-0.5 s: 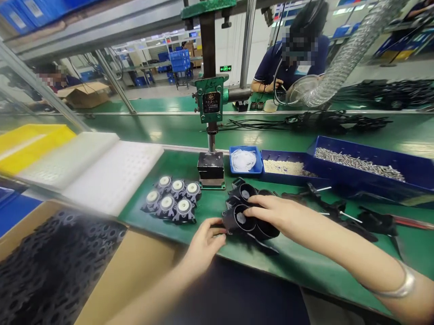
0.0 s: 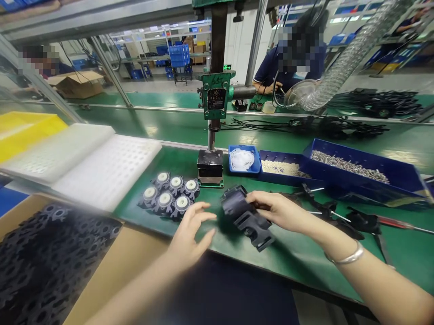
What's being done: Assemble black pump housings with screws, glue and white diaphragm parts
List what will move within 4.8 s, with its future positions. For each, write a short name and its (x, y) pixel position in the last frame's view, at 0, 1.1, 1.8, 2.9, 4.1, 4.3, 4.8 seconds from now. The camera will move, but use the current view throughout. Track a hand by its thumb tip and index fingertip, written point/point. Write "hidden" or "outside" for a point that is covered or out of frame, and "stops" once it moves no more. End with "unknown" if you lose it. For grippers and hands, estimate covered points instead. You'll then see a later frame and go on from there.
black pump housing: (234, 199) (213, 191) hidden (210, 190) stops
black pump housing: (244, 218) (211, 218) (215, 223) (212, 216) (204, 205) stops
black pump housing: (250, 208) (242, 207) (237, 199) (230, 191) stops
black pump housing: (258, 231) (268, 220) (235, 218) (229, 216) stops
bunch of white sealing rings: hidden hidden hidden hidden (242, 140) (222, 174) (211, 195)
left hand: (211, 231)/(218, 219) (220, 201)/(219, 195) (233, 205)/(242, 202) (204, 230)/(223, 196) (213, 204)/(210, 177) (217, 187)/(213, 165) (209, 188)/(214, 180)
right hand: (253, 212)/(244, 209) (263, 216)/(262, 206) (264, 216)/(263, 202) (224, 228)/(226, 193) (241, 140)/(246, 147) (224, 177)/(229, 180) (212, 188)/(219, 199)

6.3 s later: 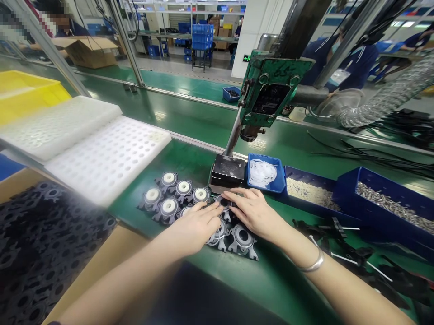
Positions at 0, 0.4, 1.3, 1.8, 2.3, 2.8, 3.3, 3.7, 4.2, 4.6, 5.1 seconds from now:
bunch of white sealing rings: hidden hidden hidden hidden hidden hidden hidden (229, 227) (217, 229) (196, 236) (188, 260)
white sealing ring: hidden hidden (241, 221) (246, 209) stops
left hand: (210, 225)/(217, 227) (211, 226)/(218, 228) (234, 221)/(240, 215) (237, 232)/(247, 228) (237, 231)/(246, 230) (231, 231)/(240, 236) (237, 224)/(245, 224) (228, 216)/(234, 218) (218, 226)/(221, 220) (191, 228)/(206, 215) (191, 247)/(203, 238)
right hand: (233, 206)/(225, 194) (244, 223)/(231, 211) (249, 215)/(253, 223) (256, 205)/(259, 209) (257, 215)/(248, 201) (273, 222)/(263, 210) (264, 231)/(251, 216) (247, 232)/(242, 227) (217, 236)/(225, 239) (219, 220)/(227, 228) (217, 217)/(225, 225)

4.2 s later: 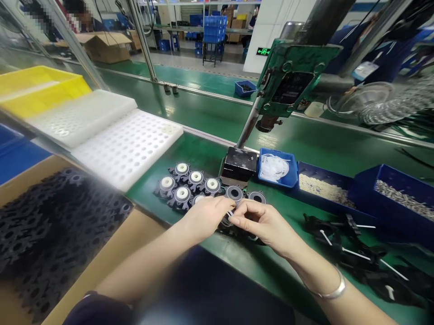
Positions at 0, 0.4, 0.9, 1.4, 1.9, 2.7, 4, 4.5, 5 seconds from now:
bunch of white sealing rings: (229, 215) (210, 219) (203, 240) (208, 242) (212, 244) (244, 254) (248, 255) (249, 258) (280, 194)
white sealing ring: hidden hidden hidden hidden hidden (244, 255) (252, 225) (252, 225) (255, 223)
left hand: (231, 212)/(233, 208) (206, 212)/(220, 201) (205, 230)/(217, 222) (211, 236)/(223, 230) (210, 235)/(222, 230) (240, 250)/(248, 242) (242, 252)/(251, 243) (245, 254)/(253, 246) (285, 189)/(281, 190)
right hand: (231, 218)/(238, 224) (232, 205)/(239, 215) (230, 204)/(236, 213) (234, 209)/(228, 201) (250, 223)/(237, 213) (251, 257)/(256, 262) (275, 229)/(263, 217) (278, 254)/(262, 238) (296, 221)/(287, 213)

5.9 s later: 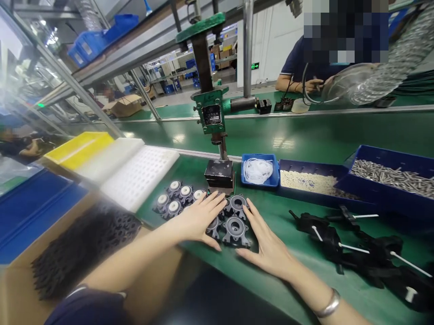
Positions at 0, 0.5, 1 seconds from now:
left hand: (223, 251)/(229, 202) (216, 252)/(221, 204) (215, 249)/(220, 208)
right hand: (237, 247)/(246, 207) (230, 245)/(224, 207) (230, 248)/(226, 215)

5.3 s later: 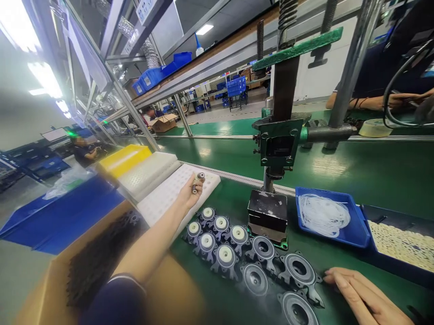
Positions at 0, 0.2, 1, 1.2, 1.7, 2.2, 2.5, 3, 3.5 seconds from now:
white impeller rotor: (201, 178) (208, 185) (231, 212) (242, 229) (246, 230) (250, 242) (250, 242) (255, 239) (262, 246)
white impeller rotor: (195, 190) (198, 201) (219, 224) (224, 232) (228, 234) (232, 249) (232, 251) (246, 239) (252, 267)
left hand: (193, 174)/(200, 176) (200, 181)/(207, 182) (223, 206)/(225, 207) (225, 211)/(238, 225) (255, 253)/(247, 238) (246, 262)/(245, 230) (246, 259)/(251, 229) (267, 256)/(266, 239) (270, 286)/(276, 277)

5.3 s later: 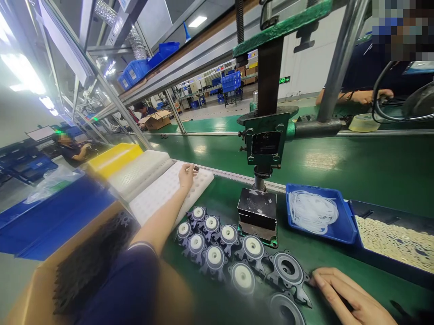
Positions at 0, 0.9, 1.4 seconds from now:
white impeller rotor: (195, 170) (220, 202) (262, 249)
white impeller rotor: hidden (211, 210) (238, 251)
left hand: (195, 164)/(195, 165) (210, 194)/(217, 197) (276, 272)/(258, 245)
right hand: (316, 286)/(311, 280) (317, 289)/(312, 294) (321, 294)/(316, 302)

